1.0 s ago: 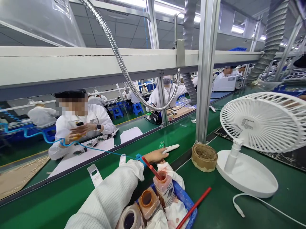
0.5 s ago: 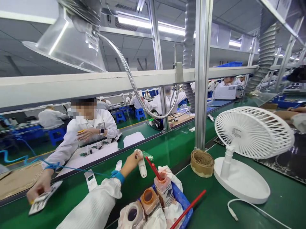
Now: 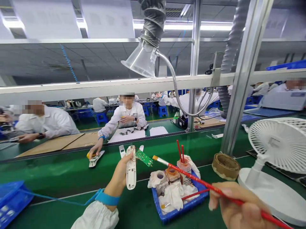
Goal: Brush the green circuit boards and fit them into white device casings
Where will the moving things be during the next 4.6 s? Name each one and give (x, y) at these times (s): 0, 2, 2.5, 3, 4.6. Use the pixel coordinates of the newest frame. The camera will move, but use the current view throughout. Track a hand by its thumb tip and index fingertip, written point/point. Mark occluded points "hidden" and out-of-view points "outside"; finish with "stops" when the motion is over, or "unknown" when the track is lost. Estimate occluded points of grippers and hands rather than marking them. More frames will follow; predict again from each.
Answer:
red-handled brush: (218, 191) (188, 197) (191, 201) (193, 204) (189, 218)
white casing with wired green circuit board: (131, 168) (132, 170) (146, 152) (140, 152) hidden
left hand: (135, 152)/(135, 153) (133, 156)/(135, 156) (143, 141)/(143, 142) (144, 159)/(143, 169) (145, 174)/(144, 184)
right hand: (251, 199)/(226, 190) (199, 185)/(192, 194) unknown

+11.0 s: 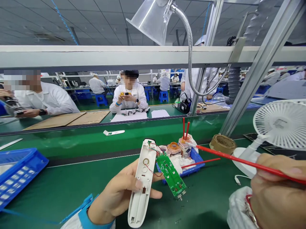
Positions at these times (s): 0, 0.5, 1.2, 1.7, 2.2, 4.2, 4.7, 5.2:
red-handled brush: hidden (220, 160) (176, 162) (179, 167) hidden hidden (180, 159) (206, 162)
white casing with wired green circuit board: (142, 183) (142, 171) (133, 163) (134, 162) (142, 165) (146, 124) stops
left hand: (145, 183)/(155, 161) (148, 158)/(149, 150) (137, 149)/(139, 149) (138, 148)/(140, 145) (146, 150)/(145, 139) (142, 125)/(140, 125) (145, 151)/(147, 154) (145, 152)/(147, 153)

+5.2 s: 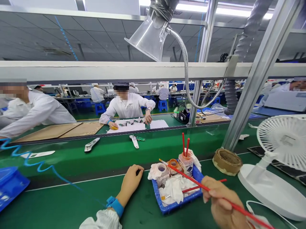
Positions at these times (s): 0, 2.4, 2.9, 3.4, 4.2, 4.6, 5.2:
red-handled brush: (213, 193) hidden hidden (183, 196) hidden hidden (162, 193)

